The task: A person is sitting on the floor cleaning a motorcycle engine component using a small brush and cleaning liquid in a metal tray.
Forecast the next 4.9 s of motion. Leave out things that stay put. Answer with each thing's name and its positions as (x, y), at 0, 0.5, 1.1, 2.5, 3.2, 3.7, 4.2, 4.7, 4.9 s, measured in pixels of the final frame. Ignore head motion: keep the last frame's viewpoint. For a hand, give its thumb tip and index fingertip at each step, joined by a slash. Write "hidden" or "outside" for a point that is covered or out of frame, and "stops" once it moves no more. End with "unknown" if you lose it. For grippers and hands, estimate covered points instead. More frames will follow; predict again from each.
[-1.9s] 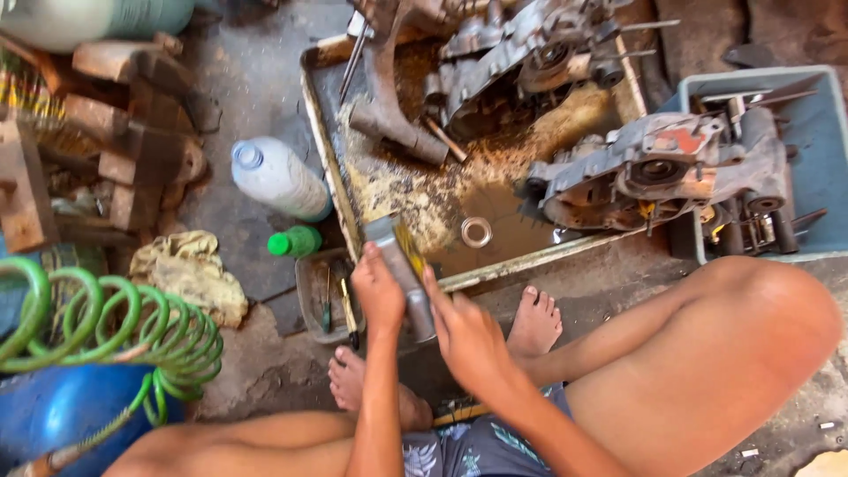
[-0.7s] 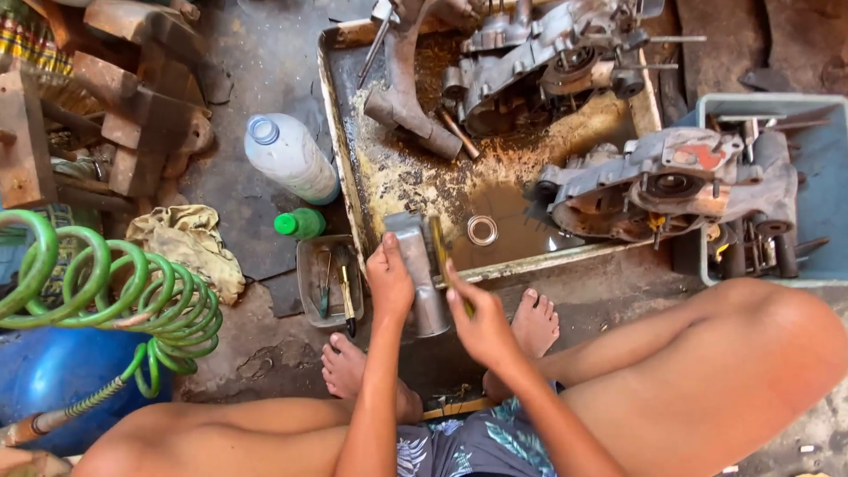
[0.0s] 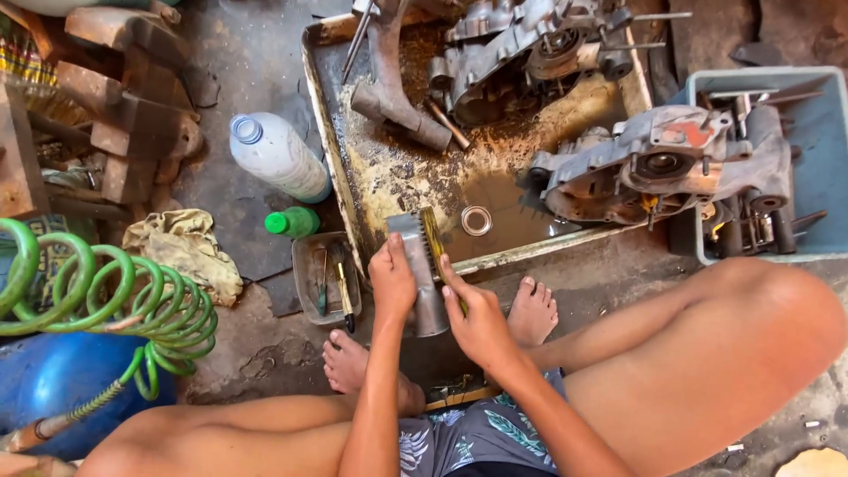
gray metal engine cover: (419, 274) (401, 261) (398, 253) (395, 248) (420, 273) (446, 263) (449, 234) (428, 240) (428, 242)
yellow-handled wire brush: (443, 269) (437, 292) (424, 289) (475, 277) (481, 273) (486, 259) (496, 239) (496, 215) (488, 235)
left hand: (394, 238)/(406, 268) (379, 235)/(394, 263) (376, 235)/(392, 255) (366, 238)/(383, 242) (381, 229)/(413, 228) (407, 217)/(430, 236) (448, 270)/(432, 240) (430, 268)/(410, 250) (425, 268)/(403, 248)
right hand: (450, 296)/(442, 261) (447, 332)/(440, 288) (429, 324)/(424, 277) (463, 297)/(469, 284) (455, 282)/(461, 265) (461, 263)/(468, 259) (485, 255)/(490, 227) (499, 223)/(481, 196) (495, 248)/(482, 230)

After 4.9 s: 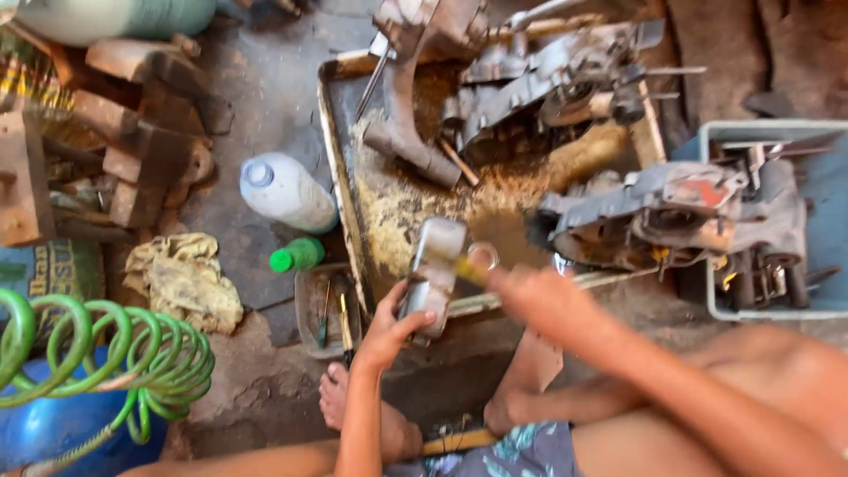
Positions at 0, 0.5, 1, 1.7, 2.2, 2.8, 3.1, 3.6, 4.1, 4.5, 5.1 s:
gray metal engine cover: (432, 278) (437, 282) (444, 295) (436, 285) (432, 283) (435, 288) (439, 290) (441, 290) (442, 288) (449, 303) (456, 303)
yellow-handled wire brush: (496, 281) (479, 283) (480, 317) (496, 266) (480, 293) (475, 299) (474, 312) (494, 292) (529, 256) (513, 307) (505, 311)
left hand: (429, 308)/(406, 281) (441, 326)/(417, 281) (443, 339)/(425, 292) (434, 331)/(418, 285) (431, 333)/(417, 287) (434, 332)/(419, 288) (434, 331)/(418, 289) (443, 334)/(422, 284) (434, 332)/(424, 284) (437, 350)/(430, 291) (448, 350)/(437, 290)
right hand: (503, 294)/(490, 275) (490, 303)/(487, 292) (494, 335)/(472, 306) (502, 281)/(484, 251) (494, 313)/(481, 294) (483, 321)/(473, 301) (481, 329)/(474, 311) (499, 307)/(477, 295) (518, 282)/(519, 265) (490, 318)/(508, 300) (482, 326)/(496, 297)

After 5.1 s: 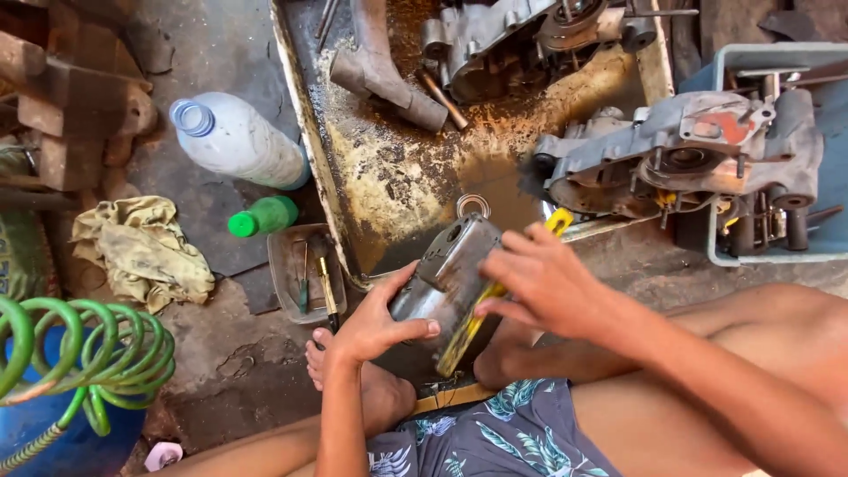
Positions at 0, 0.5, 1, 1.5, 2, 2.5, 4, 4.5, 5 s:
gray metal engine cover: (448, 280) (443, 274) (455, 275) (440, 296) (427, 310) (426, 321) (396, 265) (401, 249) (402, 250)
yellow-handled wire brush: (501, 290) (511, 279) (542, 237) (501, 295) (505, 278) (483, 324) (432, 267) (468, 182) (451, 220)
left hand: (440, 332)/(427, 265) (437, 335)/(421, 262) (451, 333)/(435, 274) (402, 276)/(413, 261) (393, 275)/(438, 279) (402, 289)/(436, 302) (380, 223)/(427, 232) (371, 217)/(419, 219) (363, 215)/(414, 217)
right hand: (476, 307)/(491, 274) (487, 302)/(508, 261) (512, 260)/(525, 213) (472, 328)/(488, 279) (479, 306)/(491, 261) (461, 358)/(478, 315) (412, 297)/(417, 258) (450, 206)/(456, 169) (436, 243)/(439, 215)

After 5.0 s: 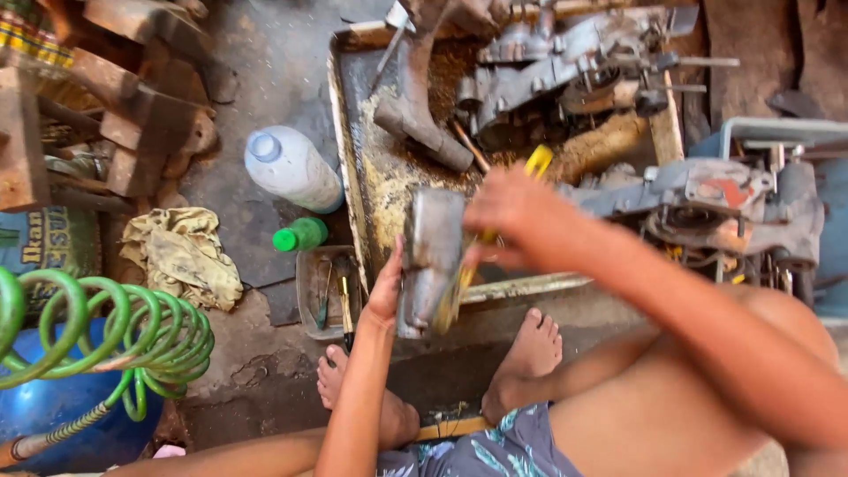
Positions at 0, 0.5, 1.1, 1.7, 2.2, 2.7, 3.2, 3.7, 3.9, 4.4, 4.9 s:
gray metal engine cover: (432, 262) (442, 271) (443, 281) (445, 288) (439, 302) (447, 294) (441, 297) (443, 296) (441, 295) (440, 298) (427, 300)
yellow-handled wire brush: (485, 238) (508, 247) (511, 239) (521, 207) (483, 299) (514, 226) (494, 266) (511, 230) (509, 231) (507, 251) (484, 292)
left hand: (400, 226)/(447, 233) (404, 237)/(455, 245) (413, 249)/(452, 256) (422, 246)/(461, 265) (432, 256)/(461, 277) (430, 251)/(462, 273) (421, 256)/(450, 281) (418, 253)/(445, 274) stops
right hand: (468, 258)/(474, 233) (487, 270)/(503, 242) (486, 264)/(497, 235) (496, 229)/(515, 196) (463, 330)/(466, 282) (496, 248)/(511, 209) (475, 297)/(485, 251) (486, 252)/(508, 217) (481, 261)/(505, 220) (484, 280)/(498, 236) (458, 320)/(473, 274)

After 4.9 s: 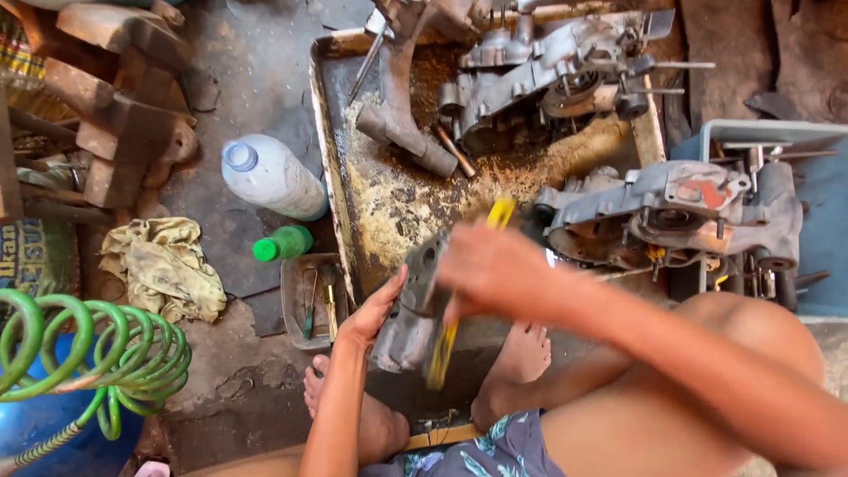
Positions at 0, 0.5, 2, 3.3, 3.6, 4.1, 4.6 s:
gray metal engine cover: (413, 303) (423, 291) (423, 267) (392, 253) (394, 250) (401, 257) (394, 248)
yellow-handled wire brush: (465, 293) (499, 210) (480, 237) (495, 229) (496, 229) (468, 284) (476, 258)
left hand: (397, 259)/(429, 277) (383, 259)/(408, 271) (383, 243)/(418, 251) (370, 227)/(401, 239) (376, 230)/(402, 232) (362, 238)/(399, 244) (350, 237)/(381, 229)
right hand: (440, 323)/(452, 276) (474, 236)/(500, 199) (453, 255)/(478, 225) (465, 228)/(491, 210) (464, 230)/(497, 214) (443, 300)/(472, 272) (447, 270)/(484, 243)

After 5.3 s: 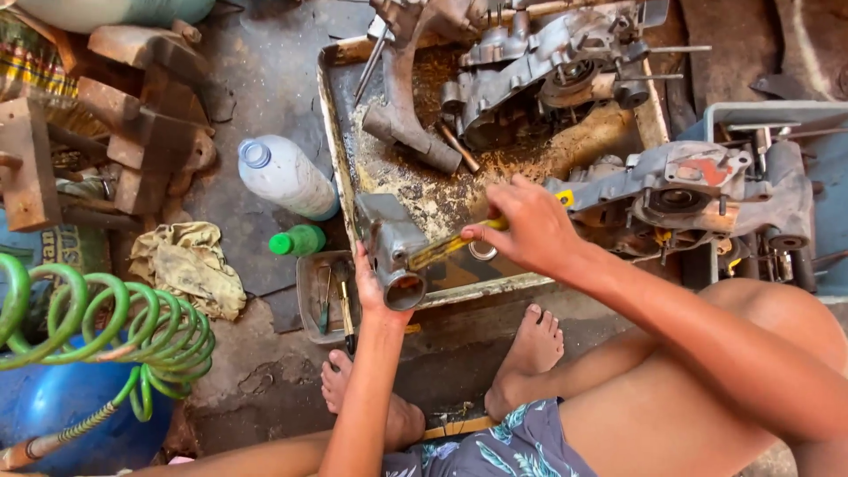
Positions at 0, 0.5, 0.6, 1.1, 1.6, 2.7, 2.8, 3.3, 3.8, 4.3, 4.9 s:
gray metal engine cover: (391, 248) (371, 240) (381, 240) (394, 238) (387, 237) (392, 239) (397, 237) (385, 235) (400, 238) (396, 239) (402, 244)
yellow-handled wire brush: (488, 229) (481, 224) (477, 230) (473, 242) (489, 236) (493, 239) (484, 241) (501, 234) (487, 251) (492, 236) (489, 251)
left hand: (356, 238)/(387, 226) (333, 233)/(368, 217) (343, 229)/(381, 215) (355, 224)/(399, 219) (345, 232)/(379, 216) (347, 229)/(387, 221) (354, 224)/(398, 218) (342, 224)/(377, 217) (357, 219)/(394, 218) (353, 223)/(392, 221) (359, 231)/(397, 227)
right hand: (465, 229)/(493, 220) (452, 225)/(484, 214) (446, 232)/(477, 226) (445, 244)/(473, 236) (456, 235)/(485, 228) (462, 240)/(487, 229) (455, 242)/(479, 231) (471, 235)/(499, 225) (458, 252)/(487, 245) (460, 235)/(487, 226) (458, 247)/(483, 240)

